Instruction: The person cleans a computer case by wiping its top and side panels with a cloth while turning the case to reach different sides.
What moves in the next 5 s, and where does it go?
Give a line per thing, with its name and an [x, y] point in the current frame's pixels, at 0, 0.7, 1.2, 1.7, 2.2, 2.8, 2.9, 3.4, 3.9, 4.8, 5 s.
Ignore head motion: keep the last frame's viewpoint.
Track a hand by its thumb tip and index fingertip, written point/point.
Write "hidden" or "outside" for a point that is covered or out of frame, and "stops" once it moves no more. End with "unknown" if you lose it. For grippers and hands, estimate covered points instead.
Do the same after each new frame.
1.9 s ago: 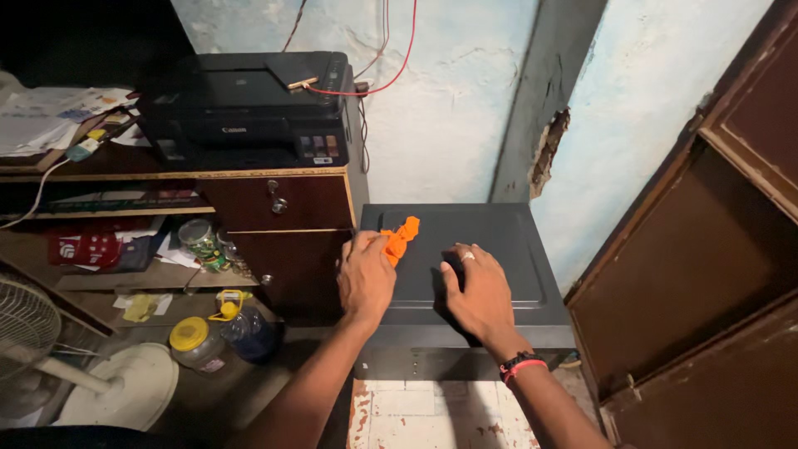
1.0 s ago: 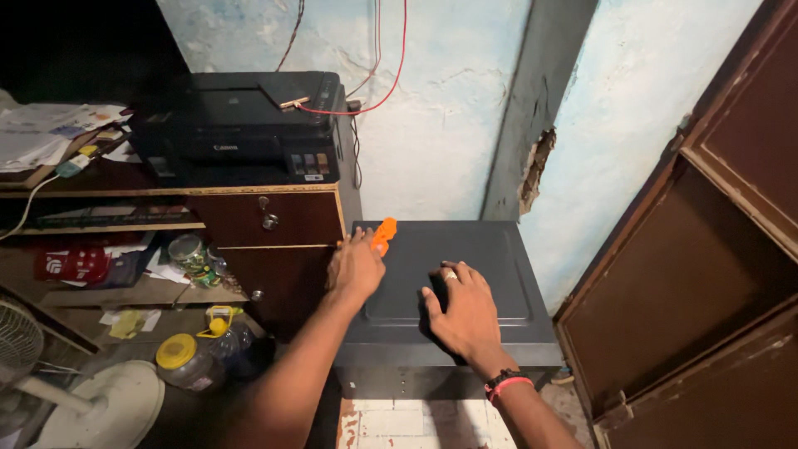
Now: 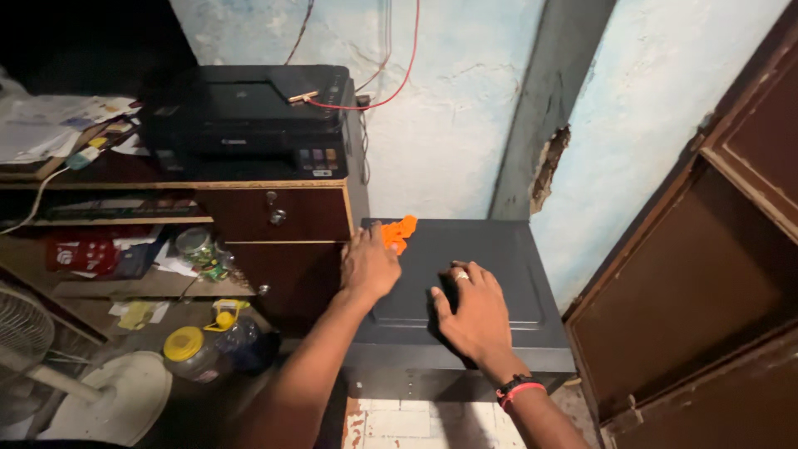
orange cloth: [398, 233] [400, 240] [399, 239] [399, 241] [393, 237] [396, 226] [401, 234] [403, 239] [392, 266] [383, 320] [378, 322]
left hand: [393, 246]/[375, 223] [394, 259]/[379, 242] [391, 262]/[376, 244] [389, 257]/[374, 232] [386, 253]/[371, 232] [389, 236]/[378, 218] [393, 249]/[379, 227] [394, 258]/[383, 238] [382, 285]/[371, 262] [378, 349]/[366, 315] [366, 347]/[367, 318]

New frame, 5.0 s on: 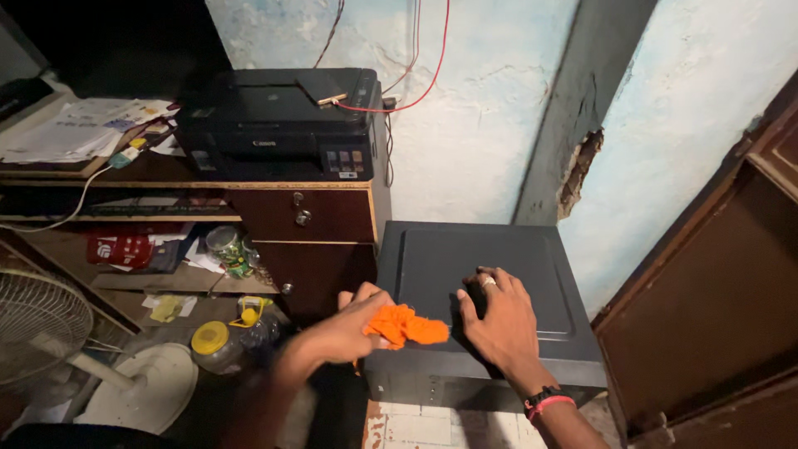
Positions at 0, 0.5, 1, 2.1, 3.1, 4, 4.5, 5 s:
orange cloth: [401, 326] [402, 329] [404, 329] [398, 335] [406, 332] [452, 300] [427, 312] [404, 355]
left hand: [389, 350]/[390, 321] [394, 353]/[392, 317] [397, 352]/[391, 311] [370, 345]/[390, 322] [390, 352]/[388, 316] [391, 298]/[391, 279] [385, 301]/[375, 280] [385, 299]/[376, 278]
right hand: [464, 295]/[470, 284] [463, 296]/[468, 284] [463, 296]/[468, 285] [462, 294]/[469, 284] [462, 296]/[469, 286] [470, 316]/[472, 283] [435, 332]/[438, 300] [425, 374]/[412, 346]

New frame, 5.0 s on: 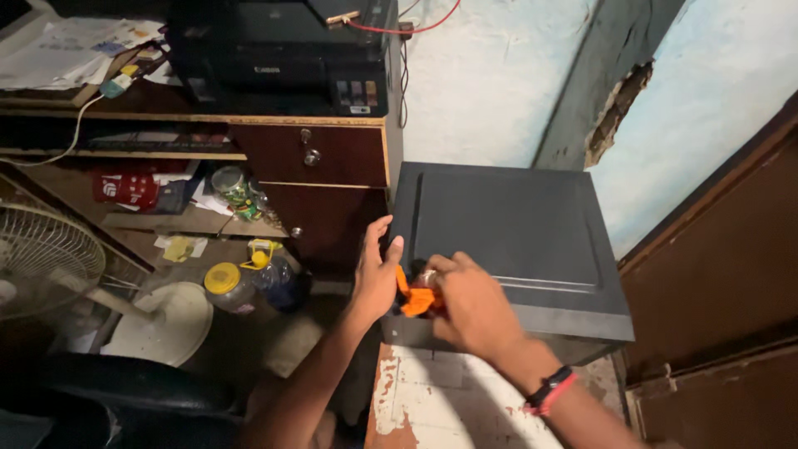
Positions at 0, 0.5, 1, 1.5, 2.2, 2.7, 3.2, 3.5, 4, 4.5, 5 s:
orange cloth: [419, 298] [415, 300] [406, 281] [409, 289] [437, 289] [450, 291] [456, 298] [522, 307] [556, 307] [553, 302] [600, 309]
left hand: [398, 241]/[388, 219] [395, 241]/[388, 220] [394, 236]/[389, 218] [392, 236]/[387, 217] [404, 242]/[410, 219] stops
right hand: [440, 318]/[427, 289] [435, 311]/[414, 289] [417, 291]/[409, 275] [430, 294]/[418, 281] [457, 301]/[440, 278] [468, 302]/[466, 276] [474, 316]/[471, 290] [519, 318]/[519, 300] [561, 319]/[558, 300] [555, 316]/[571, 294] [601, 319]/[603, 296]

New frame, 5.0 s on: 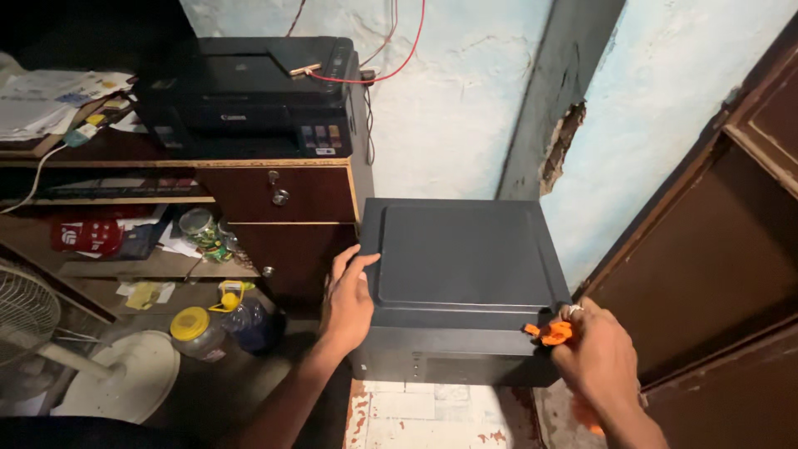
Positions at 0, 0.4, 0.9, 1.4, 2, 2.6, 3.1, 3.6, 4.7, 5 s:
orange cloth: [555, 333] [503, 333] [553, 360] [492, 309] [459, 319] [444, 272] [442, 247] [531, 332] [543, 323] [554, 311]
left hand: [363, 275]/[376, 256] [362, 275]/[376, 256] [362, 276]/[375, 258] [359, 279]/[373, 261] [360, 280]/[376, 262] [361, 278]/[375, 259] [363, 278]/[376, 260] [359, 276]/[366, 255] [371, 277]/[372, 246] [360, 245]/[376, 230]
right hand: [557, 342]/[557, 320] [502, 346]/[504, 324] [484, 326]/[483, 312] [489, 251]/[508, 234] [444, 260]/[443, 247] [438, 285]/[447, 255] [426, 259]/[443, 227] [532, 276]/[546, 245] [543, 300]/[546, 262] [554, 265]/[552, 235]

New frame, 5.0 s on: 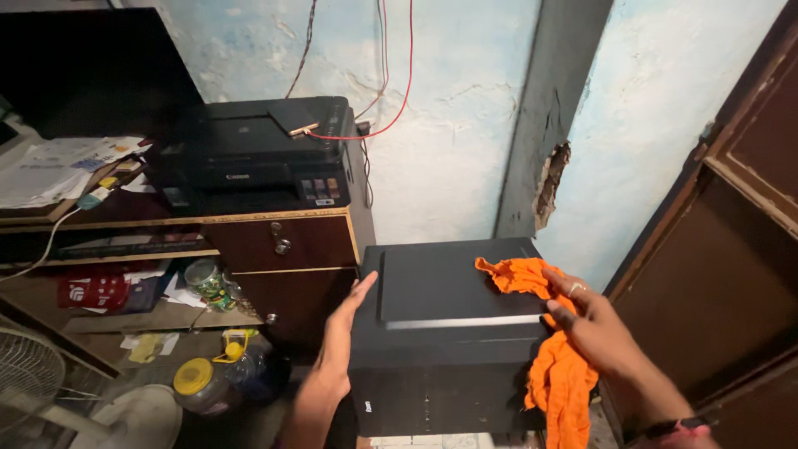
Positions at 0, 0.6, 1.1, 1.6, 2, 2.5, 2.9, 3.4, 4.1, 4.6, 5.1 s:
orange cloth: [555, 349] [578, 311] [572, 269] [555, 247] [538, 252] [500, 293] [542, 278] [541, 283] [536, 270] [528, 295] [508, 325]
black computer case: [454, 334] [489, 359] [490, 316] [485, 305] [476, 298] [482, 299] [475, 297] [476, 294] [473, 296] [470, 303] [453, 267]
left hand: [360, 294]/[375, 277] [353, 235]/[394, 250] [362, 210]/[399, 221] [400, 211]/[399, 233] [395, 200]/[388, 223] [396, 211]/[390, 234] [392, 242]/[357, 219] [366, 265]/[360, 253] [441, 317]/[392, 370] [422, 307]/[374, 351] [390, 279]/[393, 270]
right hand: [551, 303]/[545, 273] [567, 255]/[543, 262] [565, 229]/[544, 238] [561, 191]/[552, 171] [565, 197]/[559, 180] [501, 242]/[516, 213] [568, 241]/[575, 218] [516, 237]/[516, 208] [463, 218]/[496, 231] [479, 235]/[501, 235] [531, 248]/[548, 253]

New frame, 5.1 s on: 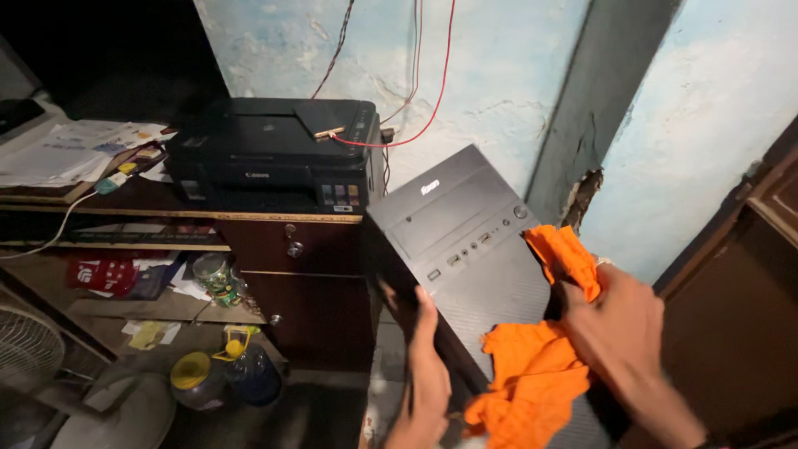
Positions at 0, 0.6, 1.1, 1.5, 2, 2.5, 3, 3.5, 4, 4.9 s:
orange cloth: [534, 359] [488, 371] [478, 403] [526, 403] [524, 413] [515, 423] [522, 418] [491, 348] [478, 327] [519, 360]
black computer case: [480, 293] [487, 293] [490, 296] [493, 309] [495, 315] [490, 312] [488, 316] [496, 315] stops
left hand: [416, 300]/[415, 288] [425, 268]/[422, 238] [434, 280]/[435, 250] [433, 332]/[425, 286] [425, 362]/[426, 329] [432, 365]/[432, 327] [433, 369]/[416, 317] [476, 307]/[484, 279] [459, 268]/[479, 258] [504, 293]/[471, 271]
right hand: [564, 282]/[581, 288] [550, 320]/[564, 317] [539, 351]/[558, 328] [553, 350]/[571, 325] [535, 408]/[544, 376] [528, 414]/[544, 377] [527, 431]/[562, 378] [509, 375]/[526, 334] [477, 363]/[474, 336] [523, 256]/[496, 254]

